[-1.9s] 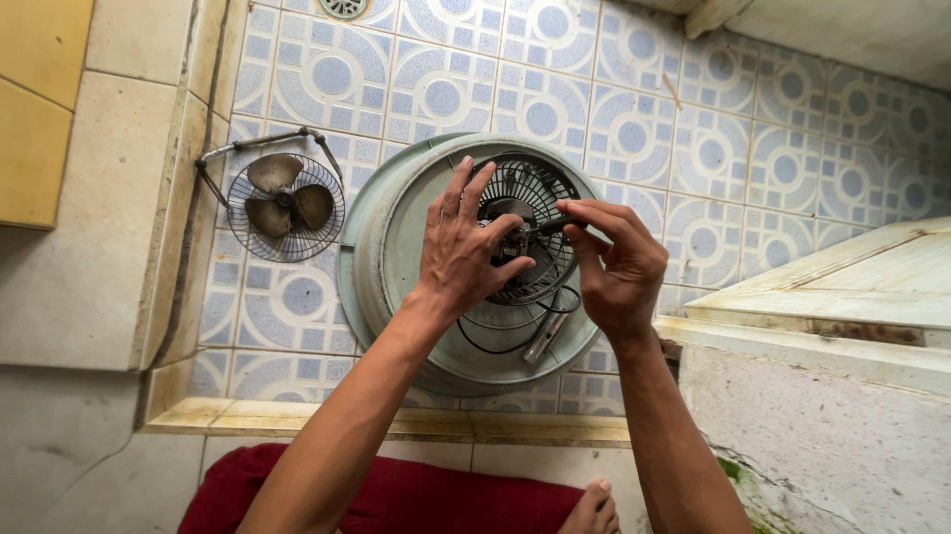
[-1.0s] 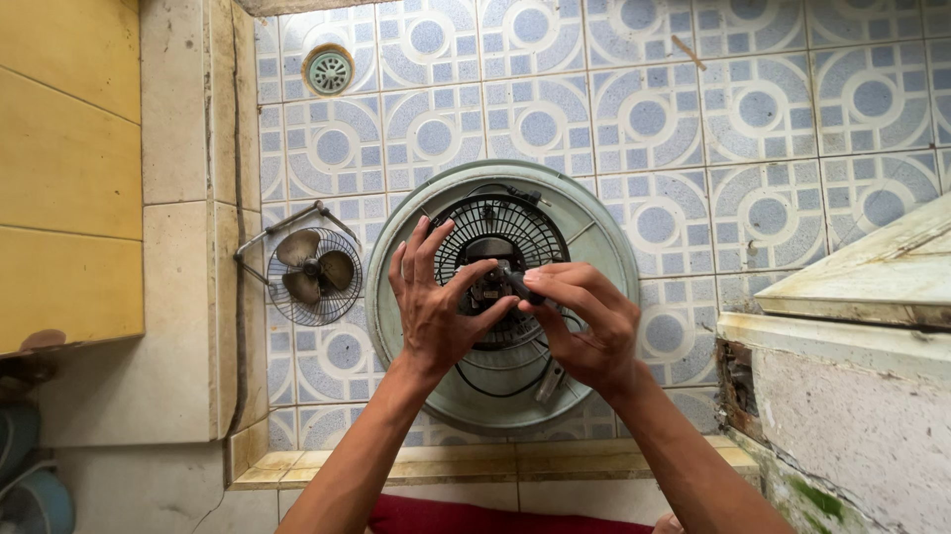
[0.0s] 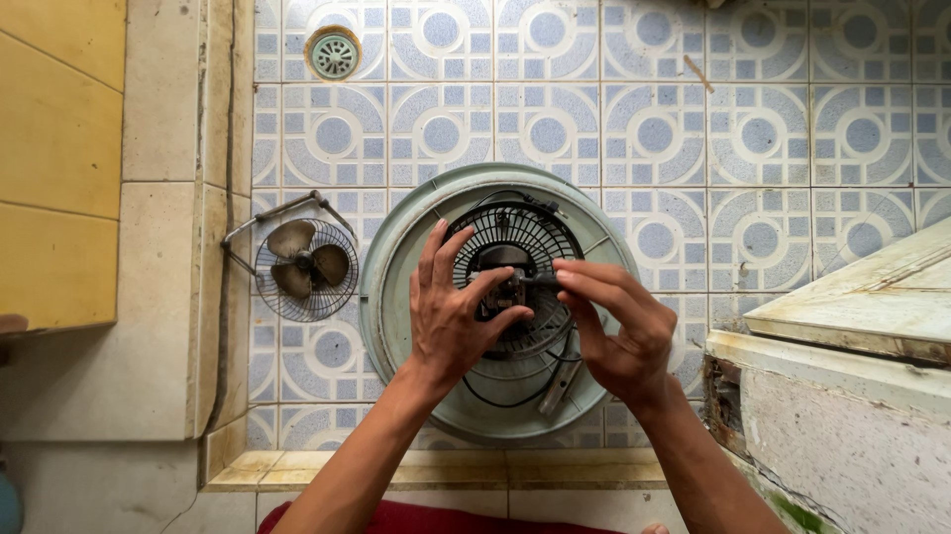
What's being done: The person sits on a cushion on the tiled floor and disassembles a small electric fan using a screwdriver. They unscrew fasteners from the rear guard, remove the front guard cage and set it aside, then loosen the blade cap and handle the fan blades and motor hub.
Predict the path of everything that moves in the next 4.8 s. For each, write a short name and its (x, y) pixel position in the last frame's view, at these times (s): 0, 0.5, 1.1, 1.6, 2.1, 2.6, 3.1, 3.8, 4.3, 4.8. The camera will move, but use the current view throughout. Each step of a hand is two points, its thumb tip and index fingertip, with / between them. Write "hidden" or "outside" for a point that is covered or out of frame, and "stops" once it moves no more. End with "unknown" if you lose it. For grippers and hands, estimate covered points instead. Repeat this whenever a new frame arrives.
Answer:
black-handled screwdriver: (545, 280) (563, 317) (559, 326) (537, 312) (539, 280) (535, 286) (538, 278) stops
left hand: (527, 315)/(508, 275) (528, 320)/(507, 276) (515, 320)/(504, 267) (512, 313)/(501, 258) (510, 315)/(501, 262) (505, 321)/(492, 258) stops
right hand: (561, 289)/(559, 273) (559, 326)/(573, 307) (554, 322)/(559, 305) (541, 313)/(535, 291) (542, 272)/(530, 241) (544, 276)/(527, 250) (545, 266)/(534, 246) (552, 261)/(540, 237) (551, 265)/(534, 242) (552, 267)/(545, 249)

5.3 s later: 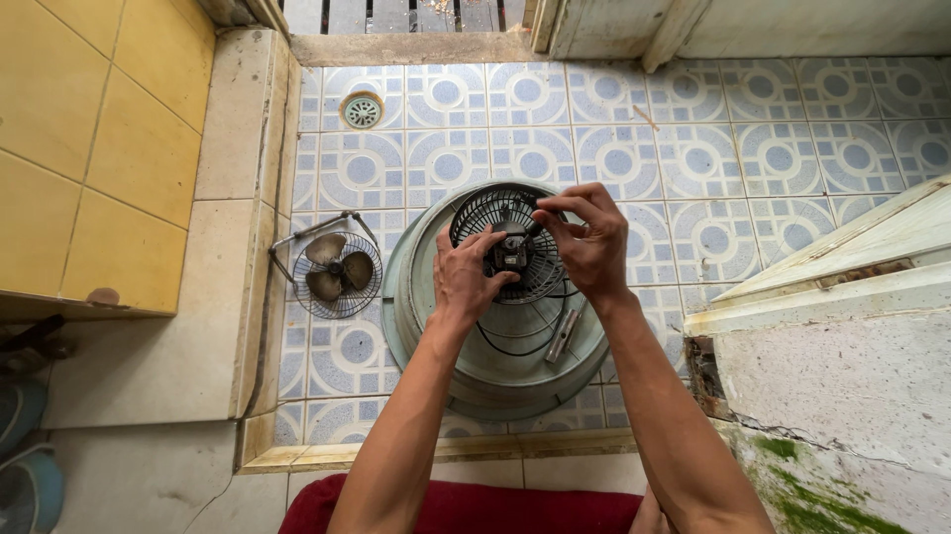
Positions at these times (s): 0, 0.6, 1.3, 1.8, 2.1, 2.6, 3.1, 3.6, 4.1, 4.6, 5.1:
black-handled screwdriver: (541, 224) (537, 221) (544, 219) (549, 215) (556, 216) (525, 220) (518, 218) (510, 215) (511, 218) (509, 222) (517, 220)
left hand: (514, 278)/(502, 234) (514, 280)/(501, 234) (515, 279)/(503, 235) (489, 249)/(456, 229) (498, 251)/(454, 235) (500, 254)/(459, 241) (500, 251)/(461, 241) (499, 252)/(457, 219) (497, 253)/(458, 220) (496, 241)/(457, 220) (500, 246)/(458, 225)
right hand: (542, 211)/(538, 199) (546, 211)/(537, 198) (554, 212)/(545, 187) (548, 218)/(546, 200) (543, 222)/(545, 213) (513, 228)/(512, 217) (505, 227)/(509, 200) (503, 224)/(499, 200) (506, 216)/(496, 199) (507, 220)/(511, 203) (510, 217)/(511, 202)

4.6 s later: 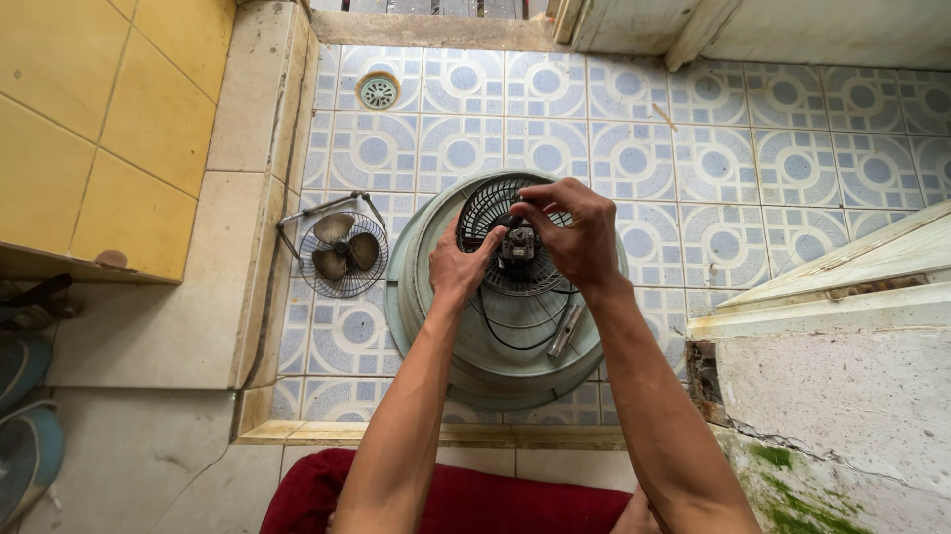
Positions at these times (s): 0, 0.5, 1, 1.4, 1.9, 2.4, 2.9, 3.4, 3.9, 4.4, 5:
left hand: (505, 230)/(468, 207) (509, 235)/(468, 211) (504, 239)/(469, 211) (503, 239)/(468, 211) (496, 232)/(469, 209) (500, 233)/(466, 210) (501, 235)/(469, 211) (467, 213)/(462, 213) (465, 214)/(461, 213) (495, 229)/(468, 213) (501, 235)/(469, 211)

